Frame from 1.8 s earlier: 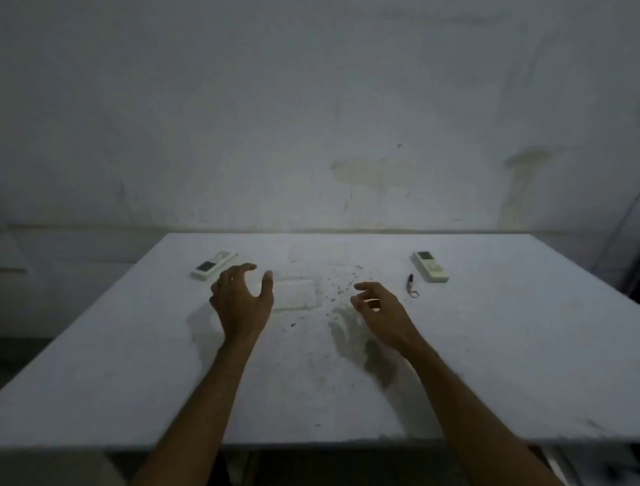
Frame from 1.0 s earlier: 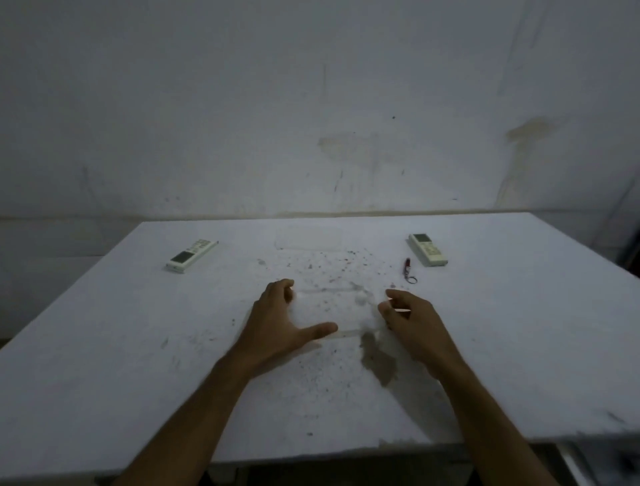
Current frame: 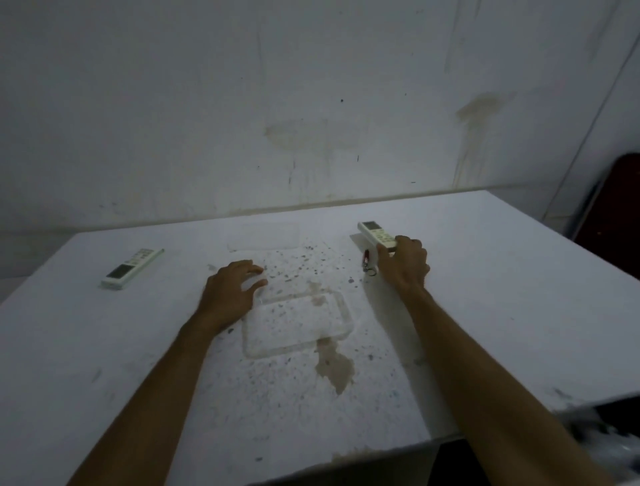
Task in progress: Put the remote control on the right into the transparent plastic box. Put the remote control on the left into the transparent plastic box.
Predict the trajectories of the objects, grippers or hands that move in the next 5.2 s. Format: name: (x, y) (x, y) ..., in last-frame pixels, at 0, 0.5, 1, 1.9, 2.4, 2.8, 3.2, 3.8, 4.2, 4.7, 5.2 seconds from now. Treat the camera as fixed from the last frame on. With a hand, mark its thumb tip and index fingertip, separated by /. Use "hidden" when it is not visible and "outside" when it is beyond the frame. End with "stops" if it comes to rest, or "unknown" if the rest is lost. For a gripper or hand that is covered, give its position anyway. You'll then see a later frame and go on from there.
cream remote control: (380, 238) (289, 266) (304, 293) (310, 324) (315, 321) stops
white remote control: (133, 268) (133, 268) (133, 268) (133, 268) (134, 264) (153, 262) (266, 270) (315, 294) (315, 299) stops
left hand: (266, 282)/(262, 274) (261, 271)/(254, 244) (276, 346)/(255, 271) (276, 352)/(256, 282) (172, 266)/(154, 247) (152, 270)/(143, 258) (249, 286)/(248, 261) (303, 308)/(303, 279) (290, 298)/(297, 284) (280, 308)/(280, 323) (281, 278)/(276, 296)
right hand: (381, 245)/(395, 243) (319, 282)/(313, 262) (304, 301)/(300, 277) (304, 304)/(295, 299) (236, 291)/(243, 280) (247, 270)/(252, 279) (313, 242)/(303, 254) (351, 262)/(334, 277) (355, 266)/(337, 279) (356, 267)/(339, 278) (359, 267)/(345, 274)

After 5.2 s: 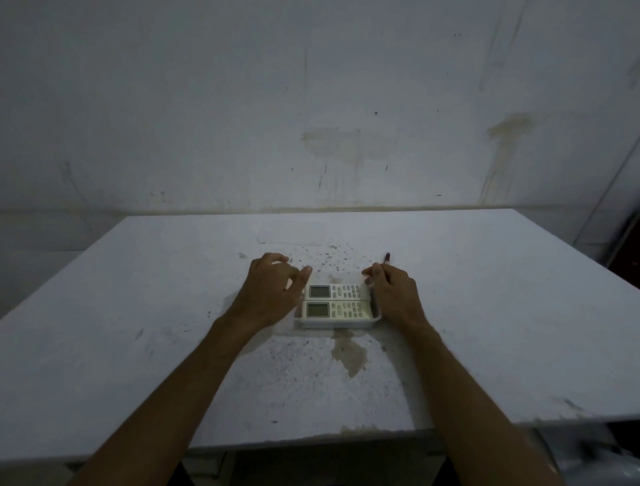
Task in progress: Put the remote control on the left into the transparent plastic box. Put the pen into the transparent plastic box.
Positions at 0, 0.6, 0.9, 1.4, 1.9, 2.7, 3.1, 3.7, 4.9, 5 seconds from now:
small red pen with keyring: (386, 260) (386, 257) (379, 256) (351, 227) (322, 246) (303, 247) (303, 252) (302, 284) (294, 307) (294, 307)
left hand: (307, 267)/(300, 285) (284, 272)/(278, 260) (277, 263)/(277, 266) (343, 269)/(339, 253) (309, 249)/(313, 246) (298, 246)/(302, 241) (295, 245)/(304, 244) (297, 301)/(290, 260) (287, 249)/(290, 239) (287, 246)/(295, 241)
right hand: (380, 266)/(366, 272) (383, 253)/(390, 267) (380, 257)/(384, 274) (355, 231)/(340, 230) (336, 248)/(337, 250) (315, 246)/(309, 240) (311, 254)/(305, 244) (300, 271)/(299, 275) (346, 256)/(344, 252) (351, 256)/(347, 251)

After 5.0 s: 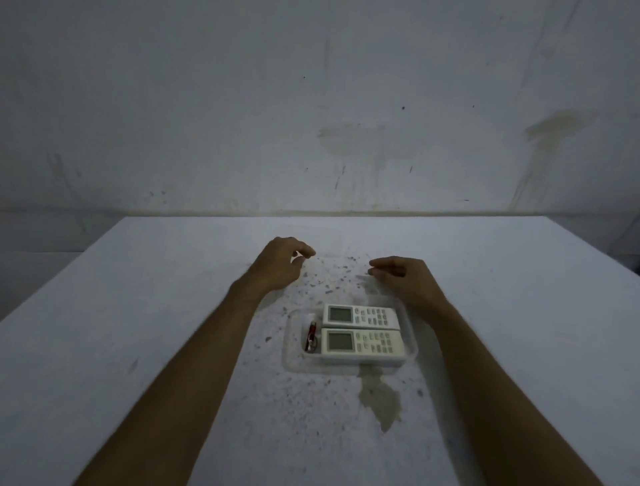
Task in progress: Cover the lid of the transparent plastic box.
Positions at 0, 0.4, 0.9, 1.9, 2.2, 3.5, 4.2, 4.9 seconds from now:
transparent plastic lid: (315, 243) (311, 241) (341, 256) (356, 337) (357, 342) (360, 329) (377, 324) (374, 325)
left hand: (302, 259)/(311, 253) (316, 252)/(317, 253) (333, 254)/(334, 252) (307, 333)/(297, 301) (312, 336)/(299, 304) (363, 351)/(349, 280) (419, 354)/(400, 287) (416, 342)/(390, 287)
right hand: (375, 274)/(371, 267) (377, 278)/(371, 272) (377, 235)/(364, 247) (413, 307)/(418, 283) (408, 311)/(414, 291) (406, 299)/(405, 283) (411, 308)/(406, 302) (409, 321)/(419, 342)

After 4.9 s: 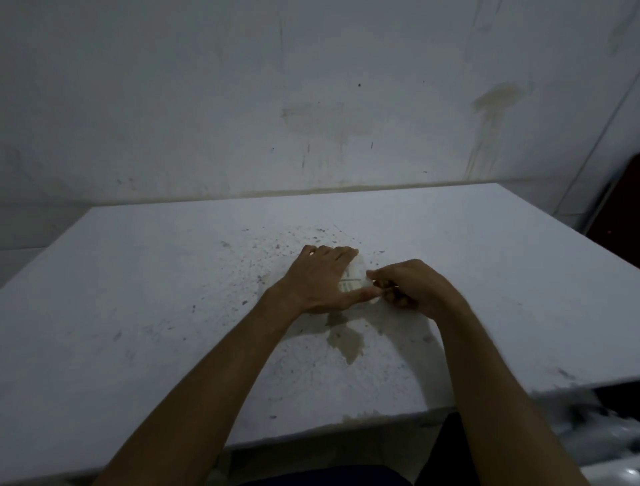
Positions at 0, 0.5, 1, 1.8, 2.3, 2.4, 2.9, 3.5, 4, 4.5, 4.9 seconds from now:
left hand: (375, 290)/(354, 249) (376, 295)/(356, 250) (347, 290)/(322, 251) (356, 301)/(347, 250) (368, 298)/(340, 249) (348, 299)/(320, 252) (307, 293)/(288, 255) (277, 278)/(281, 254) (274, 270)/(282, 258) (300, 288)/(286, 258) (303, 296)/(285, 256)
right hand: (369, 275)/(379, 292) (362, 265)/(370, 276) (365, 260)/(363, 270) (373, 257)/(369, 271) (370, 256)/(367, 269) (371, 257)/(369, 272) (370, 257)/(367, 269) (368, 259)/(368, 250) (372, 257)/(368, 255) stops

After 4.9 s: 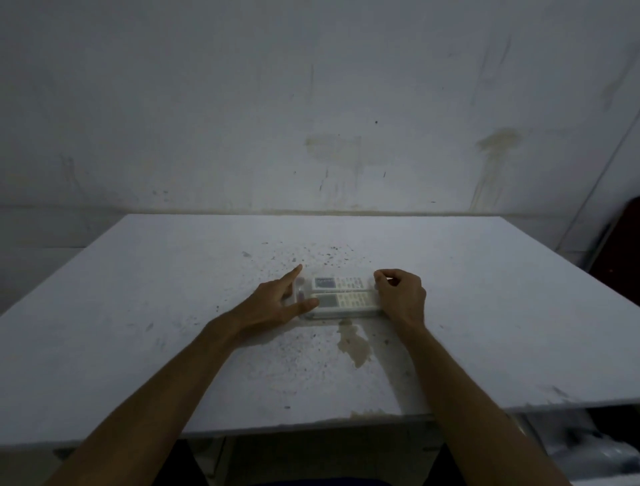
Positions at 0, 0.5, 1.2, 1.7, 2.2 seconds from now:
transparent plastic box: (340, 296) (340, 258) (386, 231) (386, 222) (395, 215)
transparent plastic lid: (340, 289) (340, 251) (386, 226) (386, 218) (395, 210)
left hand: (318, 302)/(301, 267) (327, 278)/(302, 235) (344, 237)/(332, 224) (351, 241)/(341, 229) (349, 241)/(340, 230)
right hand: (381, 272)/(381, 271) (368, 245)/(371, 241) (409, 222)/(411, 230) (363, 237)/(370, 223) (377, 230)/(384, 213)

